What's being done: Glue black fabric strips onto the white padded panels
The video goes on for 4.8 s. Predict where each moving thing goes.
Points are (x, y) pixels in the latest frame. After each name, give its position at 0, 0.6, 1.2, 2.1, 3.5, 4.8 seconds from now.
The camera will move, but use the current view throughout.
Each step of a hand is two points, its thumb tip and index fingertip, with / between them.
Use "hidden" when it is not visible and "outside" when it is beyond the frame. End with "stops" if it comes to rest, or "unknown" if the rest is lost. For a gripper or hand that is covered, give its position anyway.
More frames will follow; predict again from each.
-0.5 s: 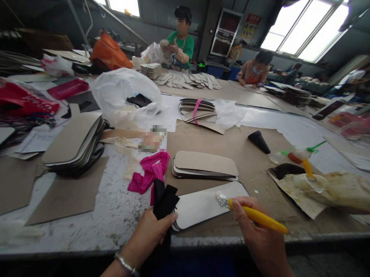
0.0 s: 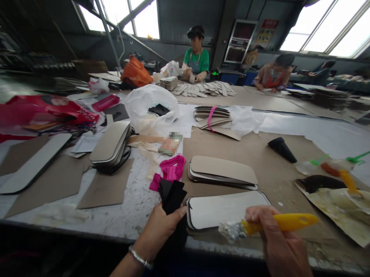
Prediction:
yellow-handled glue brush: (267, 224) (224, 237) (225, 232) (222, 222) (223, 215) (253, 221)
bunch of black fabric strips: (172, 204) (191, 230) (190, 225) (182, 218) (175, 213) (177, 219)
single black fabric strip: hidden hidden hidden (205, 209) (200, 202) (227, 202)
left hand: (188, 206)/(180, 211) (216, 245)/outside (206, 238)/(208, 263) (201, 228)/(202, 248) (194, 215)/(192, 232) (197, 232)/(192, 248)
right hand: (260, 208)/(253, 218) (203, 238)/(210, 252) (210, 228)/(211, 243) (206, 216)/(211, 233) (205, 210)/(207, 212) (232, 202)/(232, 206)

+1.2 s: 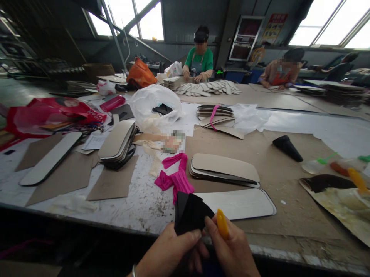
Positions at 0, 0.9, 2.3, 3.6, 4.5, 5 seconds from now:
yellow-handled glue brush: (223, 225) (220, 216) (221, 209) (250, 215) (319, 223) (220, 201)
bunch of black fabric strips: (188, 217) (181, 211) (175, 205) (177, 212) (155, 212) (169, 227)
single black fabric strip: hidden (203, 203) (199, 197) (225, 197) (295, 201) (238, 220)
left hand: (204, 229)/(205, 253) (198, 220)/(200, 238) (192, 208)/(191, 224) (196, 224)/(190, 238) (160, 214)/(155, 211) (168, 243)/(179, 245)
right hand: (208, 221)/(209, 235) (205, 209)/(209, 226) (203, 204)/(206, 206) (230, 196)/(230, 201) (293, 200)/(293, 199) (215, 210)/(221, 215)

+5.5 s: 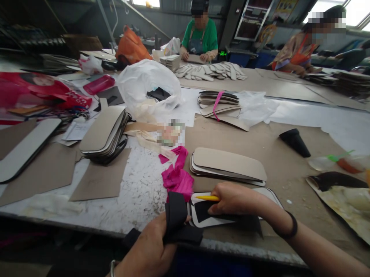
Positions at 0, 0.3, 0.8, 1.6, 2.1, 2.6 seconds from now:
yellow-handled glue brush: (209, 199) (208, 198) (257, 204) (268, 193) (283, 191) (283, 192)
bunch of black fabric strips: (176, 223) (186, 221) (191, 223) (187, 219) (187, 218) (193, 216)
single black fabric strip: (231, 216) (238, 220) (242, 217) (229, 208) (232, 206) (238, 210)
left hand: (179, 230)/(191, 218) (179, 233)/(196, 211) (179, 230)/(194, 211) (180, 220)/(195, 212) (180, 220)/(194, 212) (182, 225)/(197, 209)
right hand: (212, 211)/(218, 212) (212, 210)/(216, 211) (256, 212)/(257, 215) (267, 199)/(268, 198) (278, 191)/(273, 192) (273, 194)/(274, 197)

